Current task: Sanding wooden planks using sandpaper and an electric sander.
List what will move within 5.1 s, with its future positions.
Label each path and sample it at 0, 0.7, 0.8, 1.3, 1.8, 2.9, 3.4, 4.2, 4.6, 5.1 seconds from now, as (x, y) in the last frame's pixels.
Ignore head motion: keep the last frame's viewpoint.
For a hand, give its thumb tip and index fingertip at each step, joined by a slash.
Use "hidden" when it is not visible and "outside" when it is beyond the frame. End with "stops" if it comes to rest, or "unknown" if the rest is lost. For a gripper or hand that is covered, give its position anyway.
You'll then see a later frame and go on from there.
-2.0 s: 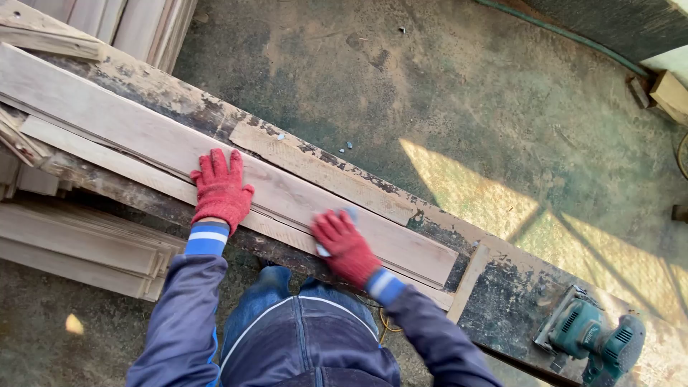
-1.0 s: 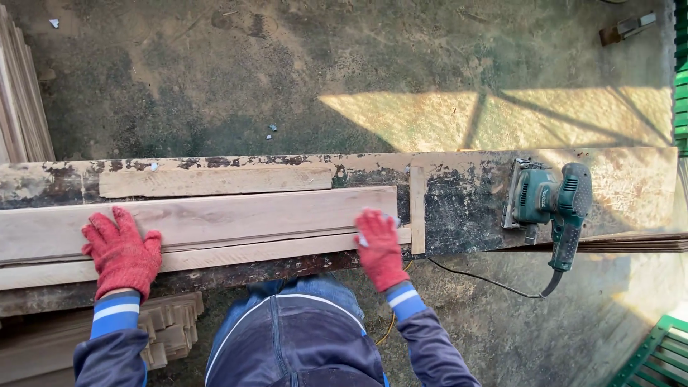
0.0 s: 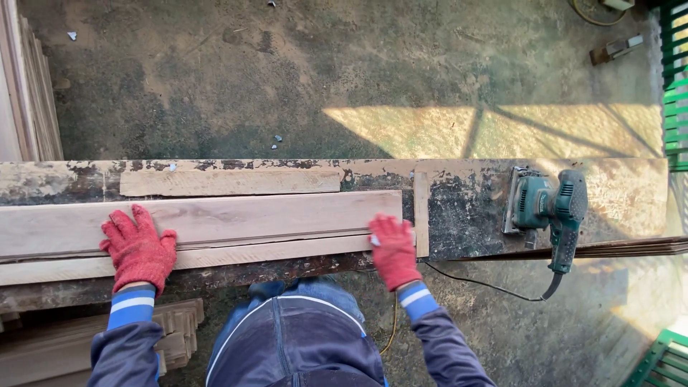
small grey-blue piece of sandpaper: (385, 230) (380, 217) (388, 219) (366, 221) (362, 221) (378, 202) (381, 195) (409, 223) (369, 222) (325, 224)
left hand: (170, 233)/(134, 208) (171, 234)/(134, 210) (169, 234)/(133, 209) (172, 233)/(136, 210) (169, 233)/(133, 210) (226, 240)/(190, 215) (224, 241)/(187, 215) (228, 241)/(194, 216) (231, 242)/(195, 216) (242, 238)/(205, 211)
right hand: (372, 237)/(373, 217) (362, 231)/(369, 210) (368, 231)/(378, 212) (351, 234)/(355, 213) (344, 236)/(351, 215) (354, 214)/(360, 200) (360, 202)/(370, 191) (393, 237)/(397, 219) (349, 242)/(351, 221) (312, 249)/(309, 228)

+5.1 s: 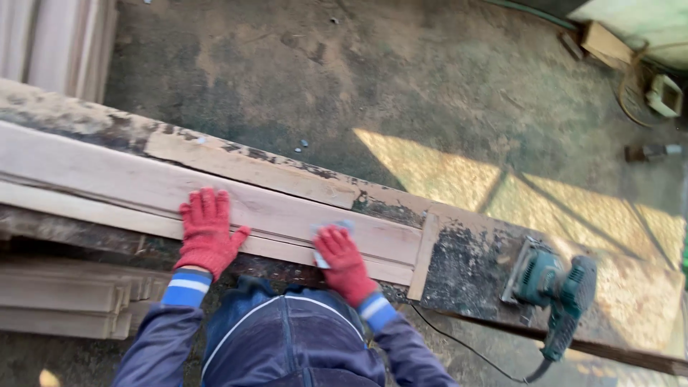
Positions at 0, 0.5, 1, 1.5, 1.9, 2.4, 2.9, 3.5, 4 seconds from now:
small grey-blue piece of sandpaper: (331, 239) (341, 239) (304, 211) outside outside (306, 235) (266, 206) (116, 182) (45, 152)
left hand: (248, 229)/(222, 194) (246, 225)/(225, 191) outside outside outside outside outside outside outside
right hand: (312, 260)/(315, 239) (331, 262)/(322, 239) (294, 238)/(287, 216) outside outside (289, 239)/(307, 225) (252, 218)/(253, 198) (98, 205)/(102, 188) (36, 166)/(50, 164)

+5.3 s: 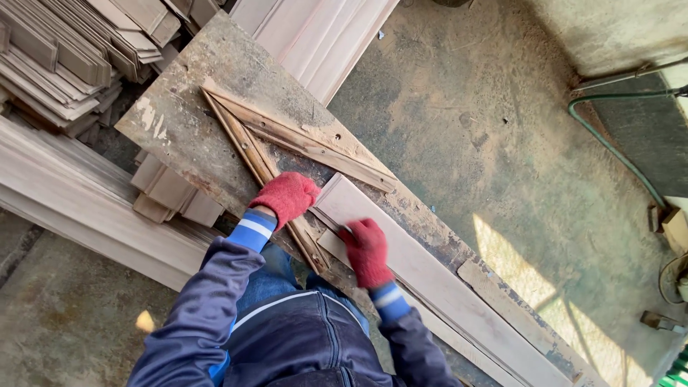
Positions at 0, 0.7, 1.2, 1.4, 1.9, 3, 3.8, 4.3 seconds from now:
small grey-blue piece of sandpaper: (346, 229) (320, 205) (322, 209) (387, 262) (372, 249) (468, 332) (449, 315) (459, 322)
left hand: (308, 198)/(314, 204) (306, 194)/(315, 199) (311, 199)/(318, 199) (321, 205)/(317, 196) (320, 206)/(314, 195) (435, 255)/(421, 225) stops
right hand: (336, 229)/(342, 229) (314, 209)/(325, 210) (319, 212)/(329, 212) (379, 262)/(385, 262) (367, 249)/(373, 250) (461, 334)/(465, 333) (443, 316)/(451, 320) (455, 322)/(458, 323)

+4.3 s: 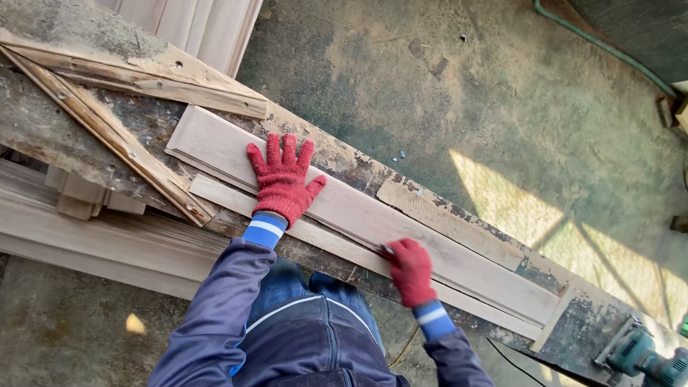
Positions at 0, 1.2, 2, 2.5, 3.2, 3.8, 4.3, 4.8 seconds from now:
small grey-blue piece of sandpaper: (387, 249) (485, 296) (494, 299) (429, 267) (438, 273) (496, 301) (523, 314) (483, 297)
left hand: (325, 178)/(308, 147) (399, 222)/(379, 193) (400, 221)/(377, 194) (400, 221)/(377, 193) (461, 264)/(427, 220) (459, 263)/(427, 221) (448, 256)/(433, 227) (452, 276)/(453, 254)
right hand: (383, 250)/(387, 251) (483, 299)/(484, 294) (490, 300)/(493, 300) (421, 269)/(431, 269) (435, 275)/(444, 275) (491, 299)/(495, 302) (518, 313)/(523, 314) (487, 296)/(489, 301)

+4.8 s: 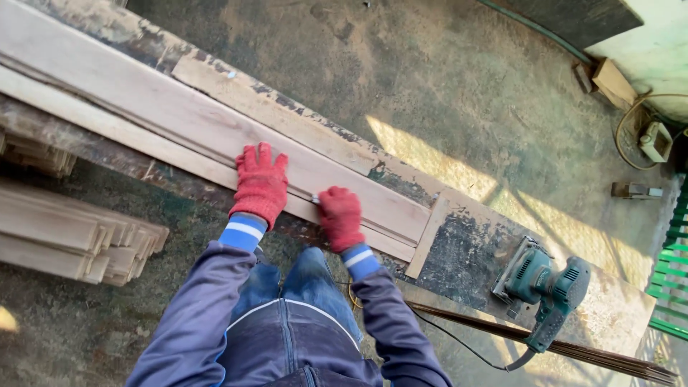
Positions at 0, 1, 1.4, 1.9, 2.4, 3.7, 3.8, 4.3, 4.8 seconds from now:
small grey-blue piece of sandpaper: (316, 200) (418, 246) (412, 243) (399, 238) (343, 211) (230, 158) (274, 179) (396, 234) (400, 238)
left hand: (283, 180)/(284, 156) (303, 180)/(282, 159) (302, 180)/(280, 160) (301, 182)/(281, 161) (284, 174)/(282, 161) (161, 106)/(145, 62) (161, 108)/(145, 63) (296, 168)/(262, 126) (321, 188)/(283, 134)
right hand: (321, 198)/(323, 203) (420, 250)/(423, 250) (419, 246)/(418, 246) (400, 238)/(404, 240) (340, 216)/(349, 214) (235, 162)/(239, 159) (279, 181)/(284, 179) (403, 235)/(404, 236) (411, 238)/(409, 240)

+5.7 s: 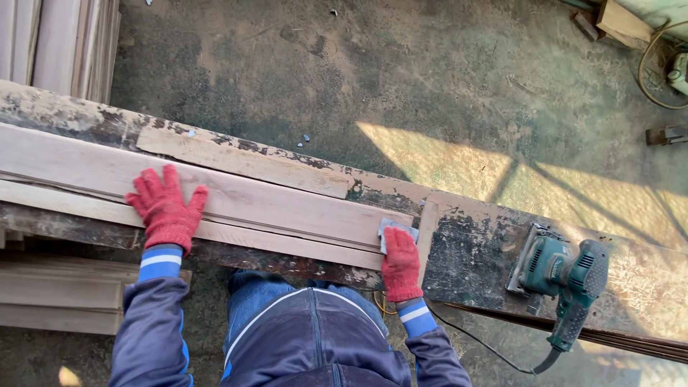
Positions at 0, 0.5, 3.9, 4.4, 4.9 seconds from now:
long pale wooden plank: (183, 190) (183, 190) outside (138, 126) (224, 192)
small grey-blue piece of sandpaper: (397, 233) (262, 213) (408, 275) (410, 280) (413, 286)
left hand: (205, 188)/(168, 168) (165, 187)/(124, 160) unknown
right hand: (388, 250)/(384, 230) (231, 229)/(245, 207) (425, 285)/(422, 275) unknown

